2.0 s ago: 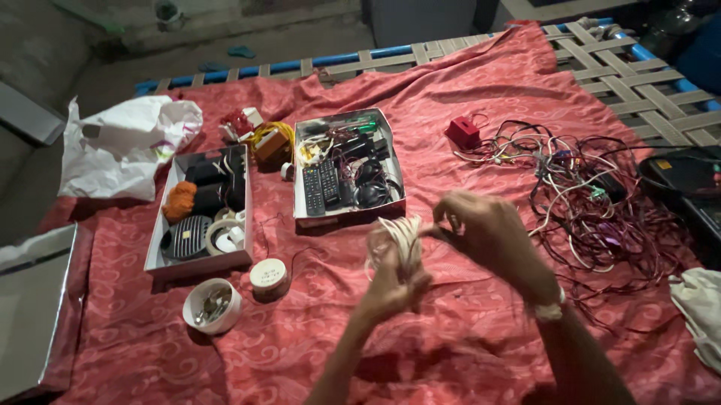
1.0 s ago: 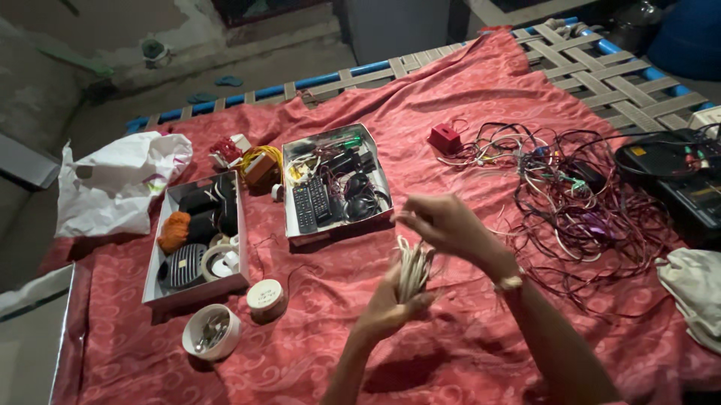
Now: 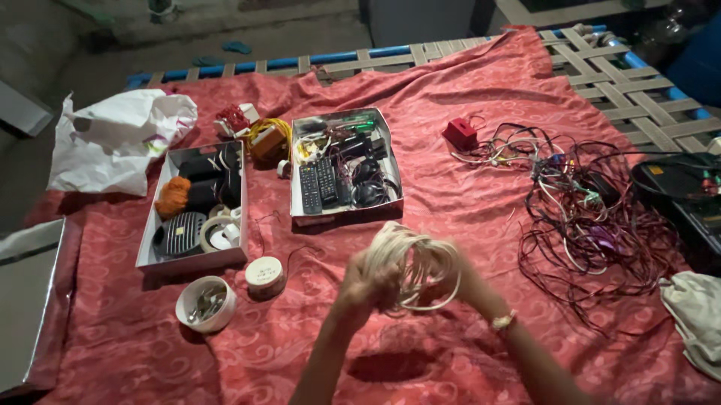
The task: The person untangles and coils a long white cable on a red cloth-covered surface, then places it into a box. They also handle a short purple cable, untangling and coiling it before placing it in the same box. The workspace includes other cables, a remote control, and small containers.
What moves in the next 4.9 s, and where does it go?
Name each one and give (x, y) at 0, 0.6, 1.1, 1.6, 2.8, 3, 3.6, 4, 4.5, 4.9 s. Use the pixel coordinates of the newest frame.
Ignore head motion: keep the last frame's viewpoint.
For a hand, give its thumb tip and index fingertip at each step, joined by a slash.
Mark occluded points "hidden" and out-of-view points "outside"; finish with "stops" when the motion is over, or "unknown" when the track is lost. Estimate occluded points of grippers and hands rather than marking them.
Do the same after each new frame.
long white cable: (412, 263) (387, 258) (398, 269) (415, 293) (400, 284) (399, 285) (404, 298) (400, 289) (385, 287) (386, 303)
left hand: (393, 266)/(395, 268) (355, 252)/(355, 256) (387, 275)/(382, 268) (403, 294)/(395, 284) (381, 274)/(378, 274) (390, 278)/(379, 274) (393, 291)/(399, 269) (392, 286)/(395, 259) (377, 279)/(376, 272) (382, 286)/(390, 271)
right hand: (416, 265)/(420, 264) (441, 304)/(418, 284) (420, 293)/(413, 261) (423, 296)/(423, 277) (437, 298)/(436, 292) (440, 276)/(438, 273) (391, 271)/(386, 264) (410, 263)/(391, 258) (394, 299)/(396, 277) (415, 282)/(402, 281)

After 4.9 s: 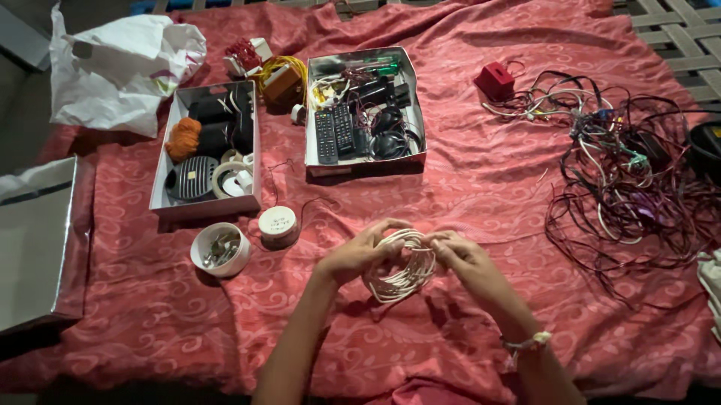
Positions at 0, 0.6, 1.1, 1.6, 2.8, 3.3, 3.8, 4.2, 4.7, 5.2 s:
long white cable: (402, 266) (419, 263) (438, 258) (434, 270) (427, 247) (381, 245) (389, 254) (414, 291) (406, 267) (405, 241)
left hand: (400, 248)/(409, 232) (428, 230)/(429, 230) (436, 279)/(428, 254) (426, 260)/(425, 234) (412, 221)/(412, 208) (367, 212)/(364, 217) (379, 225)/(379, 226) (397, 248)/(403, 264) (399, 239)/(393, 239) (402, 239)/(378, 219)
right hand: (435, 247)/(421, 244) (439, 281)/(440, 293) (431, 228)/(427, 223) (428, 231)/(417, 240) (454, 233)/(447, 239) (402, 253)/(406, 234) (425, 258)/(412, 242) (432, 249)/(427, 239) (422, 262)/(410, 234) (417, 238)/(405, 222)

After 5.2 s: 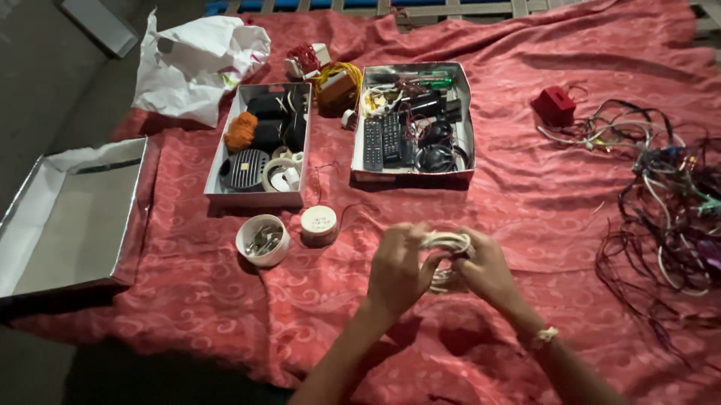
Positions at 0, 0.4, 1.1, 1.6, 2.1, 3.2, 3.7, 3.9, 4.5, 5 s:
long white cable: (444, 256) (452, 226) (425, 201) (399, 214) (392, 142) (403, 144) (410, 137) (389, 148) stops
short dark purple cable: hidden hidden hidden hidden hidden hidden hidden outside (559, 195) (525, 137)
purple plastic fan propeller: (705, 247) (705, 247) (705, 247) (705, 247) (705, 247) (705, 247) (708, 237) outside (541, 142) (549, 140)
left hand: (441, 254)/(419, 231) (433, 237)/(435, 231) (407, 204)/(404, 209) (387, 196)/(378, 191) (387, 119)/(376, 112) (420, 145)/(405, 124) (425, 137)/(412, 123) (446, 144)/(442, 125) (550, 151)/(564, 137) (498, 151)/(497, 147)
right hand: (455, 256)/(444, 238) (467, 235)/(470, 233) (435, 199)/(438, 194) (410, 205)/(407, 200) (415, 195)/(398, 196) (516, 170)/(511, 169) outside outside (582, 146)/(584, 127) (590, 122)/(577, 127)

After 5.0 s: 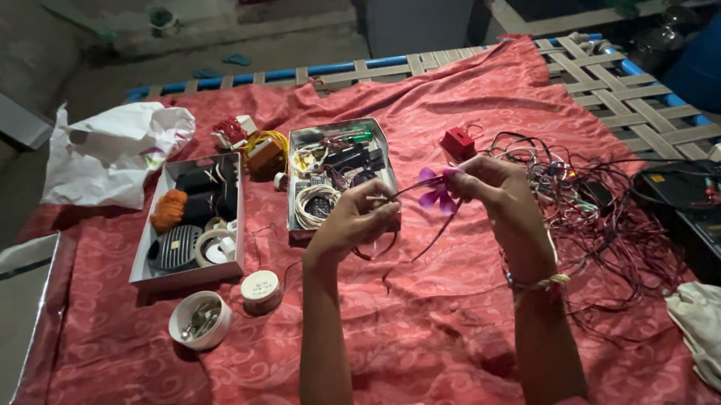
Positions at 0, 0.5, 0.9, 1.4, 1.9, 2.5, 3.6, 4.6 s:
short dark purple cable: (415, 191) (412, 194) (383, 217) (357, 221) (383, 228) (456, 186) (384, 227) (372, 218)
purple plastic fan propeller: (439, 189) (578, 147) (618, 282) stops
left hand: (396, 206)/(396, 202) (367, 197)/(378, 181) (379, 198)/(393, 182) (337, 206)/(349, 179) (342, 220)/(345, 205) (251, 210)/(259, 226) (367, 210)/(381, 222) (339, 211)/(343, 199)
right hand: (458, 174)/(452, 178) (565, 153)/(582, 144) (407, 222)/(408, 180) (387, 232)/(379, 197) (444, 199)/(433, 196) (659, 175)/(659, 184) (470, 211)/(492, 159) (394, 238)/(387, 229)

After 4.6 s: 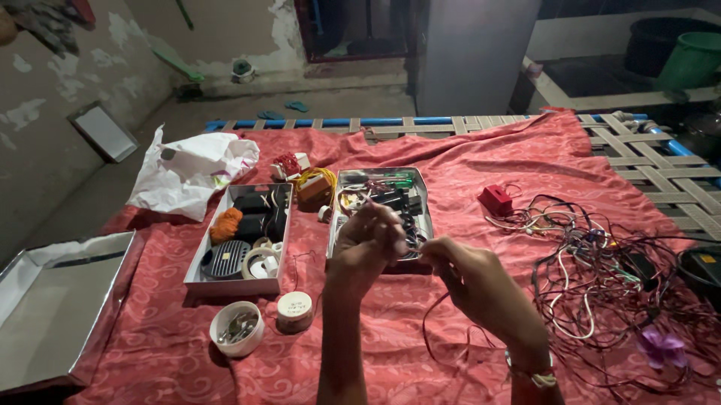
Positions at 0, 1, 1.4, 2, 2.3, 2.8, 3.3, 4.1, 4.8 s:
short dark purple cable: (417, 241) (432, 241) (453, 229) (442, 220) (430, 227) (427, 225) (429, 223) (430, 224) (417, 221)
left hand: (388, 230)/(393, 220) (415, 212)/(438, 215) (431, 223)/(447, 236) (428, 217)/(446, 233) (411, 215)/(434, 230) (406, 210)/(424, 226) (399, 209)/(426, 224) (415, 217)/(440, 222) (381, 205)/(407, 213)
right hand: (434, 262)/(428, 253) (438, 266)/(449, 253) (455, 256)/(461, 251) (436, 254)/(441, 235) (435, 253)/(418, 236) (422, 251)/(420, 241) (432, 240)/(423, 229) (424, 253)/(418, 220) (413, 251)/(408, 236)

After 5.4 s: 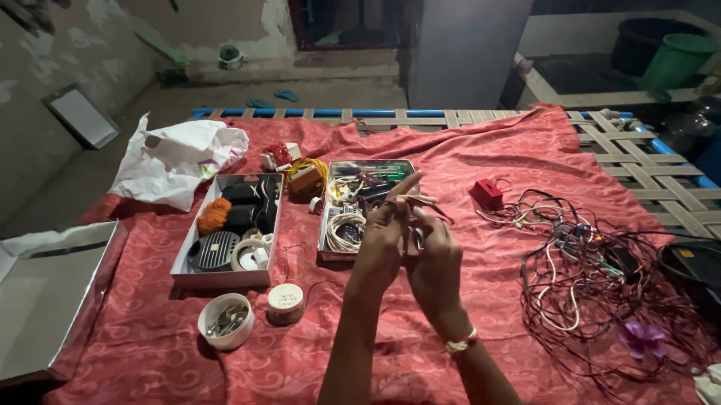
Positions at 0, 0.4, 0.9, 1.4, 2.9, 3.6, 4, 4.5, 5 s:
short dark purple cable: (419, 211) (413, 216) (408, 221) (422, 221) (431, 241) (429, 239) (424, 231) (395, 217) (391, 218)
left hand: (403, 198)/(420, 175) (393, 203)/(418, 202) (386, 207)/(416, 214) (386, 198)/(406, 218) (427, 225)/(427, 254) (400, 214)/(402, 245) (397, 200)/(399, 229) (359, 195)/(354, 223) (351, 191)/(352, 226)
right hand: (407, 232)/(410, 210) (405, 240)/(402, 217) (402, 243)/(391, 229) (427, 245)/(435, 232) (439, 261)/(450, 258) (452, 234)/(445, 244) (447, 222)/(440, 236) (462, 223)/(461, 221) (429, 244)/(427, 228)

